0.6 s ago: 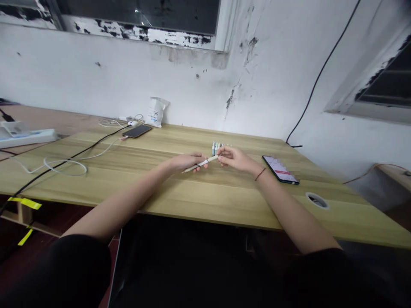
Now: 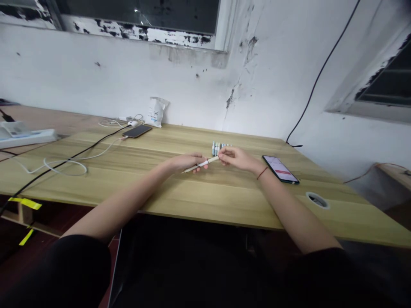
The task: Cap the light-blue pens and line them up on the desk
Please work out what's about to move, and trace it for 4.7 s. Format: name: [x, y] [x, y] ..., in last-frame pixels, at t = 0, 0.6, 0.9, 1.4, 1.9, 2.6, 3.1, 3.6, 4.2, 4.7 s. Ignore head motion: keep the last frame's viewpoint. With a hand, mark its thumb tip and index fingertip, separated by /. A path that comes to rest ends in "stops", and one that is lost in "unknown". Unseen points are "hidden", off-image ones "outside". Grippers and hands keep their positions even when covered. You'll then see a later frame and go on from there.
cream-colored pen: [201, 164] [201, 164] [202, 164] [206, 159] [209, 157] [247, 148] [239, 153] stops
left hand: [210, 161]/[208, 167] [209, 161]/[208, 168] [210, 162]/[209, 167] [210, 158]/[209, 162] [206, 160]/[204, 164] [194, 157]/[196, 154] [195, 161]/[198, 160] [197, 161]/[198, 161] [200, 162]/[195, 167] [206, 159]/[201, 163]
right hand: [219, 157]/[219, 160] [219, 159]/[218, 160] [219, 156]/[220, 162] [221, 154]/[219, 151] [221, 154]/[219, 158] [257, 149]/[255, 154] [240, 159]/[243, 162] [231, 156]/[233, 163] [212, 164]/[214, 171] [213, 167]/[215, 173]

